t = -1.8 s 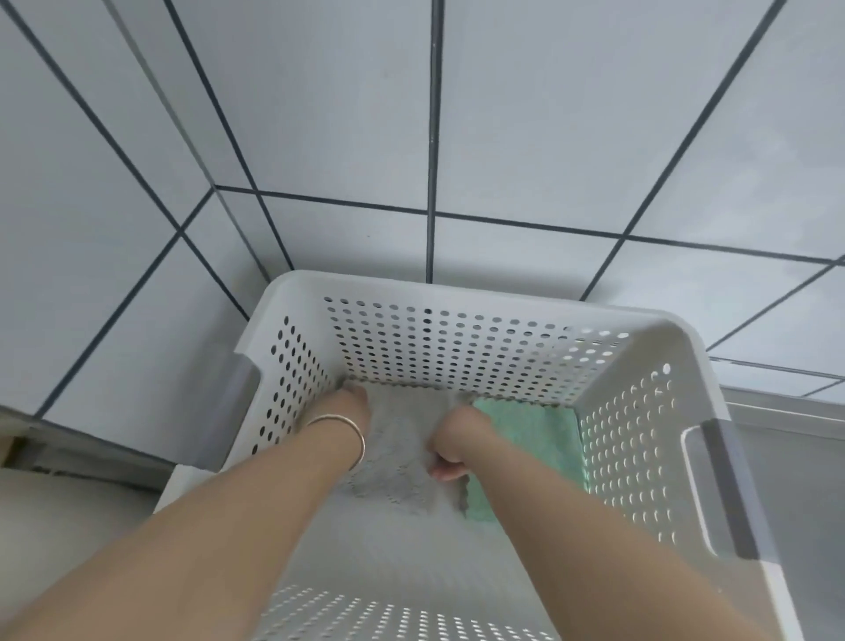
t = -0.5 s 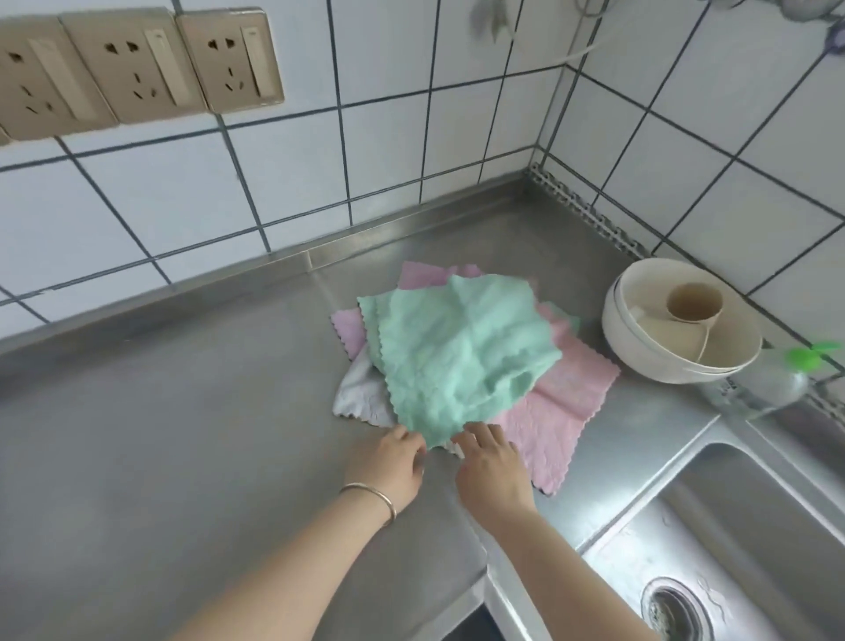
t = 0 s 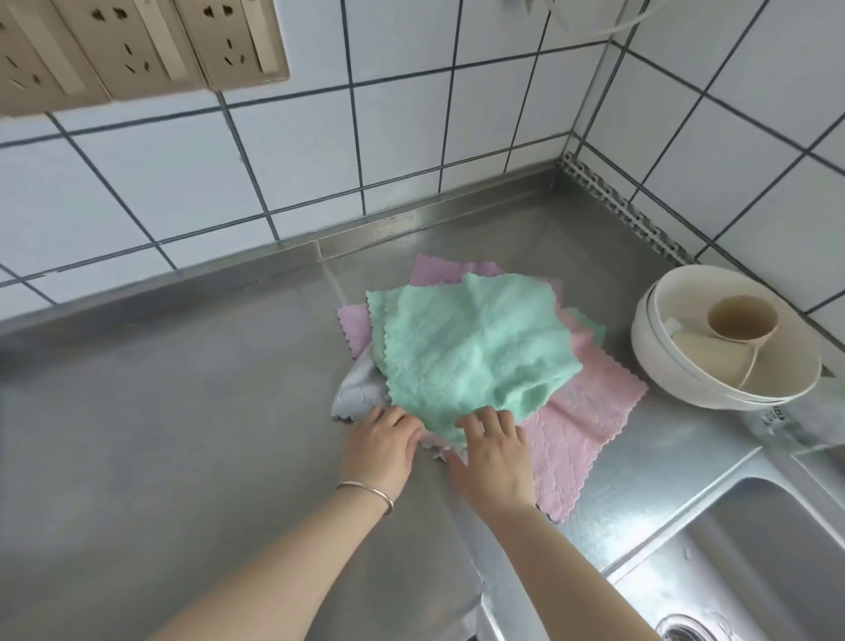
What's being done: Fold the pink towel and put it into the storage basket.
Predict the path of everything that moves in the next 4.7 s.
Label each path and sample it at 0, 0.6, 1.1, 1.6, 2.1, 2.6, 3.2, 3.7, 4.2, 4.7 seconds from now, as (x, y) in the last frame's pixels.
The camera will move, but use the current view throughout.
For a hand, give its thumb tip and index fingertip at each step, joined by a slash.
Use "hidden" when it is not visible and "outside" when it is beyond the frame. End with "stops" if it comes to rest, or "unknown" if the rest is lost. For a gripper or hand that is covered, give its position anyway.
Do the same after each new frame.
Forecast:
pink and green double-sided towel: (469, 350) (258, 345) outside (172, 539) (188, 549) (215, 540) (185, 542) (185, 538) (171, 531) (166, 587)
left hand: (415, 434)/(414, 449) (39, 280)/(67, 290) outside outside outside (53, 509)/(63, 526) (105, 580)/(103, 568) outside outside outside
right hand: (447, 470)/(460, 442) (368, 321)/(379, 310) (163, 310)/(167, 304) (321, 550)/(304, 547) (310, 618)/(329, 593) (293, 414)/(297, 428) (260, 545)/(254, 528) (306, 605)/(283, 606) (328, 530)/(336, 509) (306, 500)/(313, 494)

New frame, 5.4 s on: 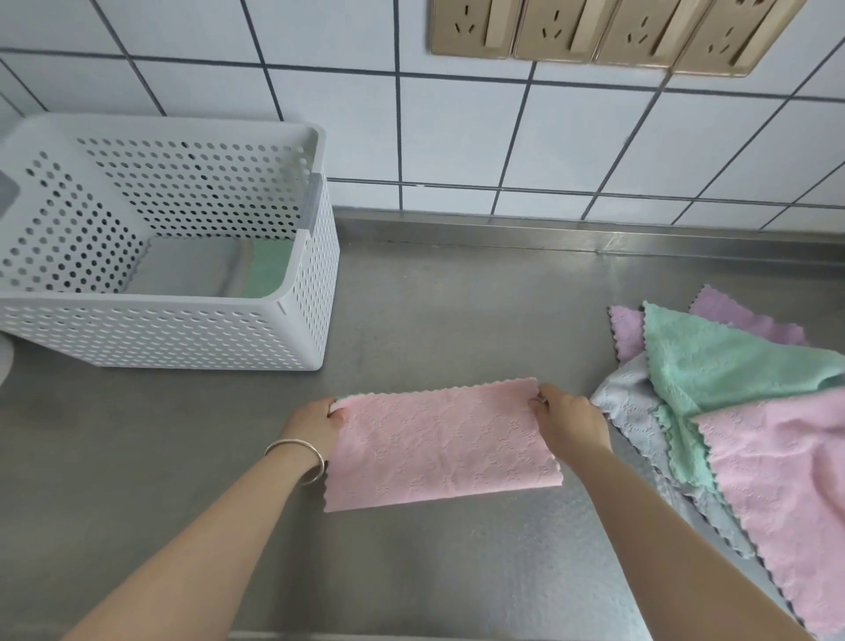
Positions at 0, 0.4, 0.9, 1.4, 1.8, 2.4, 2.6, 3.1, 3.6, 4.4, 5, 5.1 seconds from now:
pink and green double-sided towel: (442, 444) (440, 442) (439, 443) (404, 434) (384, 443) (381, 446) (382, 448) (387, 448) (381, 449) (339, 362) (112, 179) (133, 213)
left hand: (338, 406)/(342, 404) (331, 403)/(317, 406) (451, 487)/(451, 444) (421, 395)/(399, 427) (349, 412)/(347, 431) (341, 428)/(334, 418) (338, 428)/(330, 418) (374, 470)/(364, 431) (337, 459)/(317, 454) (251, 365)/(241, 389) (46, 173)/(74, 185) (72, 204)/(108, 218)
right hand: (539, 395)/(544, 398) (542, 400)/(563, 400) (544, 463)/(542, 471) (429, 482)/(414, 469) (434, 535)/(422, 419) (438, 500)/(409, 450) (435, 504)/(409, 451) (407, 458)/(412, 404) (440, 439)/(445, 416) (405, 356)/(410, 379) (173, 184)/(169, 192) (184, 218)/(182, 225)

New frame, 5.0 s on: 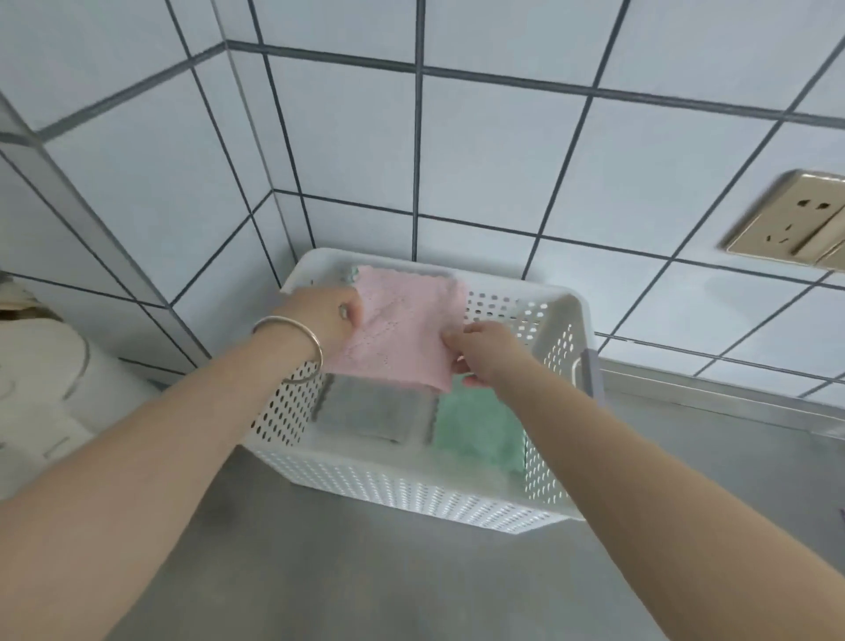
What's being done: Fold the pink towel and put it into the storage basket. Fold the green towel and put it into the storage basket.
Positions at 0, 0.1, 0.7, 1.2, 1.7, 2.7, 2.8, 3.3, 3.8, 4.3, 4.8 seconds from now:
pink and green double-sided towel: (400, 328) (385, 347) (379, 385) (395, 389) stops
pink and green double-sided towel: outside outside outside outside outside outside outside outside outside outside (656, 632)
left hand: (341, 313)/(363, 327) (332, 331)/(356, 345) (334, 371)/(332, 374) (428, 330)/(429, 339) outside outside outside outside (792, 610)/(844, 614) outside (563, 484)/(552, 492)
right hand: (443, 334)/(448, 346) (423, 355)/(428, 365) (408, 396)/(413, 399) (452, 335)/(438, 327) outside outside outside outside outside outside (784, 563)/(783, 581)

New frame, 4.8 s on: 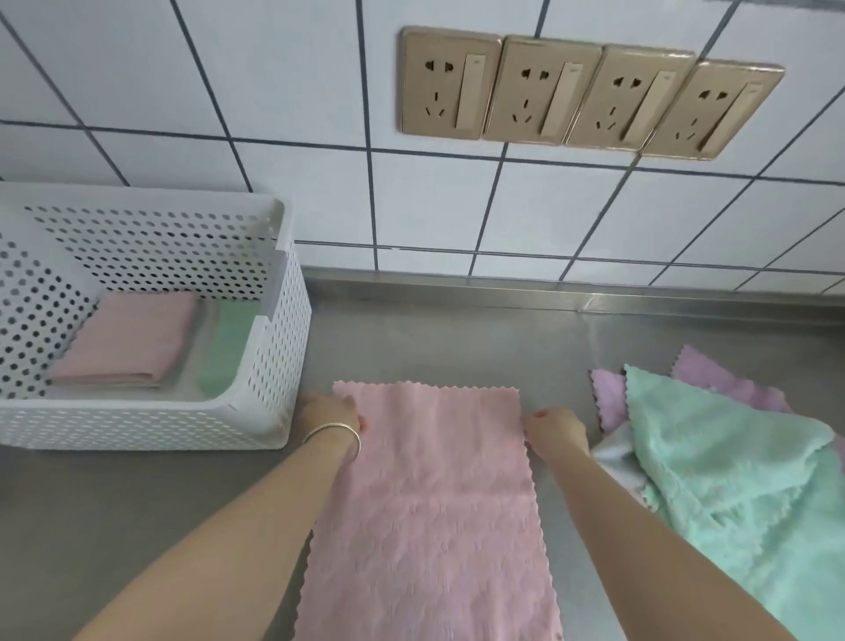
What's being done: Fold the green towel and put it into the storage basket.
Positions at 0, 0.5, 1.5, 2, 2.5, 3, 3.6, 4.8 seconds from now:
pink and green double-sided towel: (429, 509) (434, 498) (438, 536) (433, 616) (431, 594) (432, 563) (431, 557) (361, 580)
left hand: (342, 400)/(334, 409) (321, 403)/(315, 403) (343, 625)/(378, 593) outside (321, 507)/(328, 503) (325, 480)/(323, 479) (437, 571)/(432, 539) (353, 496)/(351, 513)
right hand: (529, 425)/(524, 440) (529, 416)/(530, 430) (552, 631)/(531, 608) outside (541, 536)/(537, 527) (540, 512)/(543, 506) (533, 568)/(561, 557) outside/(416, 529)

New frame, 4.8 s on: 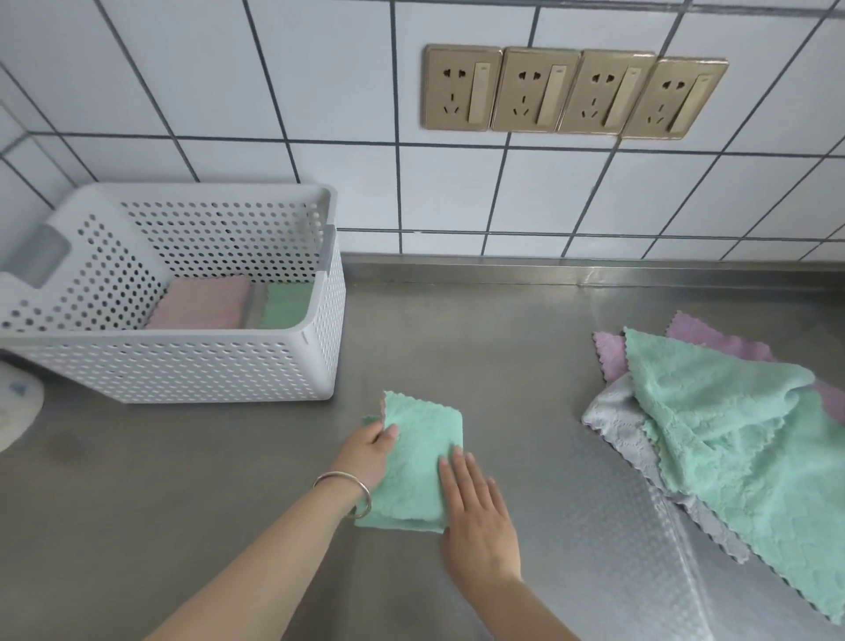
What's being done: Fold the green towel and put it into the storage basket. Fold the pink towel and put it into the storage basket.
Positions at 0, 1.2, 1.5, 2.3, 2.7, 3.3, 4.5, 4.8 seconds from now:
pink and green double-sided towel: (413, 463) (421, 474) (422, 449) (243, 264) (299, 311) (308, 312) hidden hidden
left hand: (397, 424)/(396, 435) (383, 462)/(377, 471) (375, 442)/(365, 444) (206, 251)/(211, 248) (273, 297)/(278, 291) (284, 297)/(296, 282) (533, 419)/(532, 419) (676, 489)/(671, 486)
right hand: (454, 559)/(451, 450) (457, 486)/(465, 493) (454, 461)/(460, 472) (289, 260)/(281, 267) (326, 297)/(332, 299) (301, 294)/(317, 284) (562, 423)/(557, 415) (731, 506)/(726, 477)

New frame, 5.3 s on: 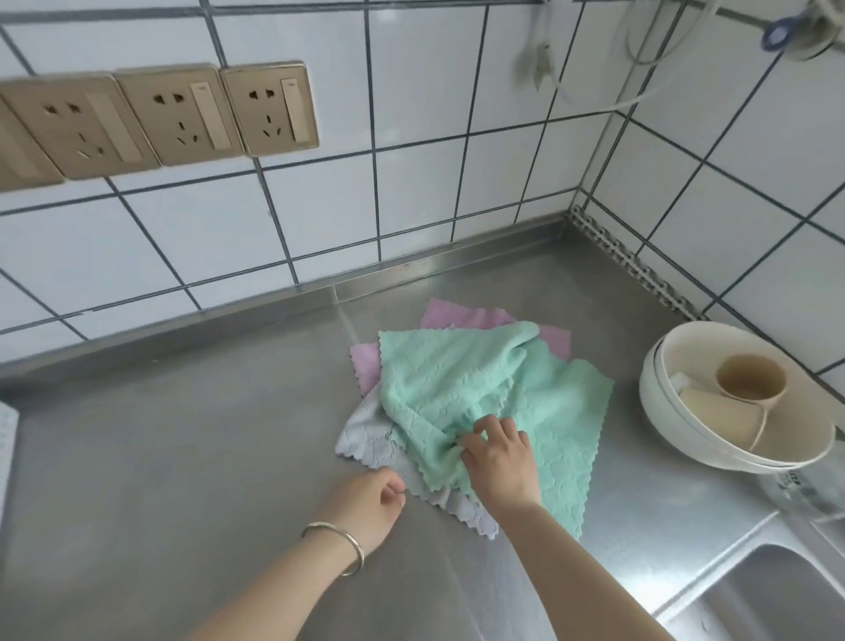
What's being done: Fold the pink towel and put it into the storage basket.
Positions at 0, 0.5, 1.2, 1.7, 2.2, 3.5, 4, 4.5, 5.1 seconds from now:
pink and green double-sided towel: (449, 390) (403, 385) (159, 364) (222, 518) (221, 543) (204, 541) (198, 544) (189, 591) (188, 583)
left hand: (402, 488)/(407, 483) (324, 386)/(342, 369) outside outside (50, 556)/(67, 545) (122, 614)/(116, 548) outside outside (39, 591)/(60, 585)
right hand: (471, 472)/(463, 462) (354, 384)/(373, 377) (254, 276)/(245, 270) (351, 596)/(312, 572) (317, 466)/(318, 477) (267, 538)/(309, 469) (295, 624)/(270, 610) (324, 598)/(318, 623) (298, 491)/(296, 513)

